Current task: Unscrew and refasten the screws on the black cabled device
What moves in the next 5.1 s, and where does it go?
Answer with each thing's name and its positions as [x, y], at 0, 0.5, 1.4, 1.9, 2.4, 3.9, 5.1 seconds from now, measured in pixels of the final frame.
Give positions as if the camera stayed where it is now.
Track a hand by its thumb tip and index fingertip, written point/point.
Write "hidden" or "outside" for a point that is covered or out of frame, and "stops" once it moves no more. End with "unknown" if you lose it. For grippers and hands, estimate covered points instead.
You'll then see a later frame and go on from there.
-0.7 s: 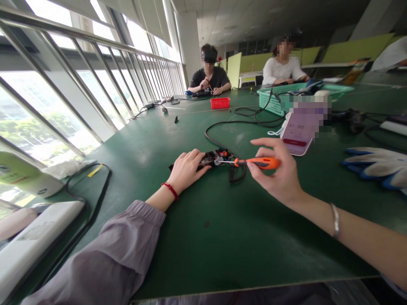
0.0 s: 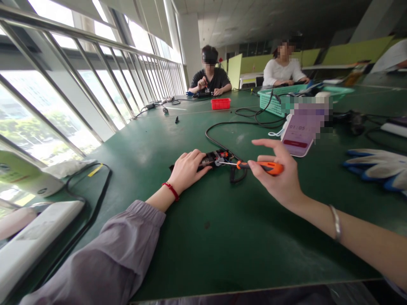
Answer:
black cabled device: [205, 161] [206, 161] [131, 157] [122, 157] [125, 148] [211, 152] [211, 152]
orange and black screwdriver: [256, 166] [254, 163] [233, 194] [233, 193] [231, 191] [239, 166] [239, 165]
left hand: [210, 166]/[206, 158] [210, 168]/[206, 159] [140, 155]/[130, 155] [128, 159]/[122, 151] [134, 147]/[127, 140] [153, 161]/[160, 154] [201, 165]/[204, 168]
right hand: [249, 165]/[254, 144] [248, 172]/[255, 148] [233, 208]/[222, 199] [234, 207]/[224, 198] [232, 203]/[222, 195] [238, 179]/[230, 164] [238, 179]/[230, 164]

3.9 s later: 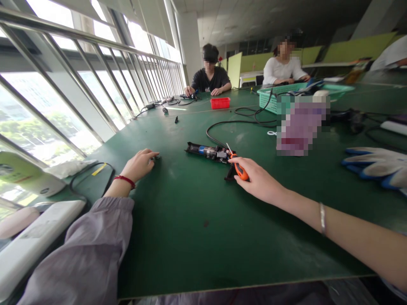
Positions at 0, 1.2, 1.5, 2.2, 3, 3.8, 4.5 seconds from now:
small black screw: [156, 158] hidden hidden hidden [211, 179] hidden hidden
left hand: [153, 161]/[159, 155] [200, 165]/[203, 168] [198, 167]/[203, 168] [213, 157]/[215, 156] [204, 164]/[216, 156] [209, 179]/[211, 180] [220, 159]/[222, 160]
right hand: [236, 178]/[228, 164] [236, 179]/[229, 164] [235, 183]/[228, 165] [232, 187]/[227, 171] [231, 186]/[223, 172] [230, 183]/[225, 167] [236, 169]/[233, 154]

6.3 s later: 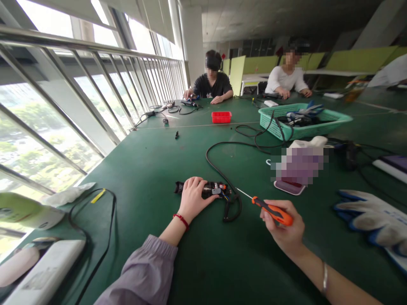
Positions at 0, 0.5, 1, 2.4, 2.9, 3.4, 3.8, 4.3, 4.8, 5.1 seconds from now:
black cabled device: [205, 190] [205, 188] [203, 188] [204, 189] [203, 190] [204, 187] [205, 179] [205, 177] stops
orange and black screwdriver: [267, 208] [260, 203] [247, 202] [247, 204] [246, 205] [231, 179] [227, 162] stops
left hand: [217, 196]/[209, 185] [217, 195]/[208, 185] [216, 194]/[207, 185] [216, 194]/[208, 185] [216, 195]/[208, 186] [217, 192]/[208, 185] [217, 184]/[208, 177] [216, 182]/[208, 175] [218, 178]/[208, 173] [218, 179]/[207, 173]
right hand: [264, 213]/[267, 206] [261, 211]/[265, 203] [250, 210]/[251, 200] [251, 211]/[250, 202] [249, 212]/[248, 202] [235, 181]/[235, 169] [222, 153]/[225, 152] [228, 150]/[231, 156] [223, 152]/[229, 159] [229, 161]/[225, 154]

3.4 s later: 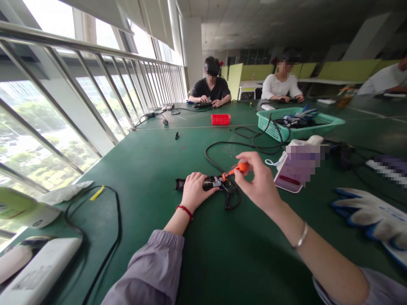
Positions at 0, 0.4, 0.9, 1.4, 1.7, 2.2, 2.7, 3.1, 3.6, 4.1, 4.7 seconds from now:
black cabled device: [205, 184] [205, 176] [205, 174] [207, 171] [207, 172] [207, 169] [208, 169] [207, 169] [201, 168] stops
orange and black screwdriver: [234, 171] [229, 157] [228, 157] [227, 159] [229, 157] [229, 157] [227, 152] [227, 153] [219, 155] [215, 153] [216, 153]
left hand: [219, 189]/[209, 182] [218, 181]/[209, 175] [217, 179]/[209, 173] [219, 176]/[209, 171] [219, 177]/[207, 171] [219, 174]/[208, 169] [220, 174]/[208, 169] [220, 174]/[208, 169] [211, 172]/[201, 168] [211, 173]/[201, 168] [211, 173]/[207, 162]
right hand: [238, 173]/[237, 162] [225, 148]/[227, 147] [230, 145]/[232, 151] [225, 148]/[231, 154] [231, 156]/[227, 149] [234, 155]/[230, 152] [230, 150]/[228, 149] [229, 153]/[228, 153] [221, 153]/[219, 152] [215, 152]/[212, 147] [219, 152]/[214, 148]

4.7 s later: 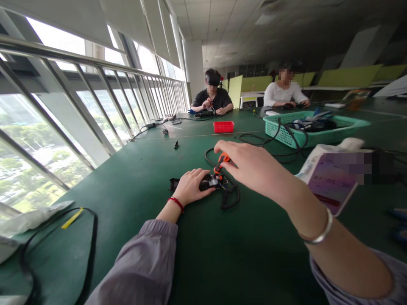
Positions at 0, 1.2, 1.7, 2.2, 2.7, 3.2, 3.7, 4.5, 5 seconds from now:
orange and black screwdriver: [221, 164] [223, 165] [225, 172] [224, 171] [223, 166] [239, 183] [237, 177] [236, 174] [238, 166]
right hand: [225, 161]/[218, 157] [227, 164]/[221, 156] [221, 165]/[226, 165] [223, 165]/[225, 162] [223, 169]/[218, 158] [244, 188]/[237, 190] [238, 182]/[230, 185] [232, 178]/[233, 182] [240, 170]/[239, 161]

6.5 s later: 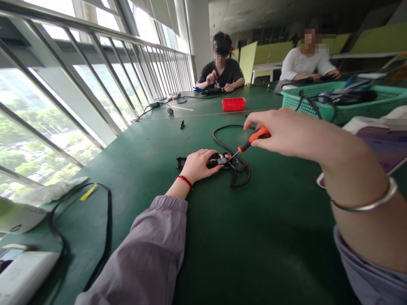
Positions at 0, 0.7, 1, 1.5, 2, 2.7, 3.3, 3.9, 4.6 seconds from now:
black cabled device: [208, 162] [207, 162] [208, 161] [208, 161] [208, 161] [208, 162] [159, 170] [132, 167] [150, 160]
orange and black screwdriver: [250, 141] [247, 144] [245, 144] [246, 143] [249, 154] [233, 148] [232, 204] [231, 203] [242, 180]
left hand: [222, 166]/[217, 155] [221, 166]/[217, 155] [222, 166]/[217, 155] [222, 166]/[217, 154] [222, 166]/[217, 154] [216, 161]/[211, 158] [168, 167]/[160, 167] [143, 165]/[136, 159] [160, 163]/[158, 154]
right hand: [252, 141]/[247, 133] [244, 139]/[252, 144] [238, 137]/[253, 146] [239, 137]/[255, 142] [246, 147]/[261, 157] [225, 150]/[234, 154] [233, 217]/[221, 206] [233, 215]/[221, 206] [237, 191]/[232, 180]

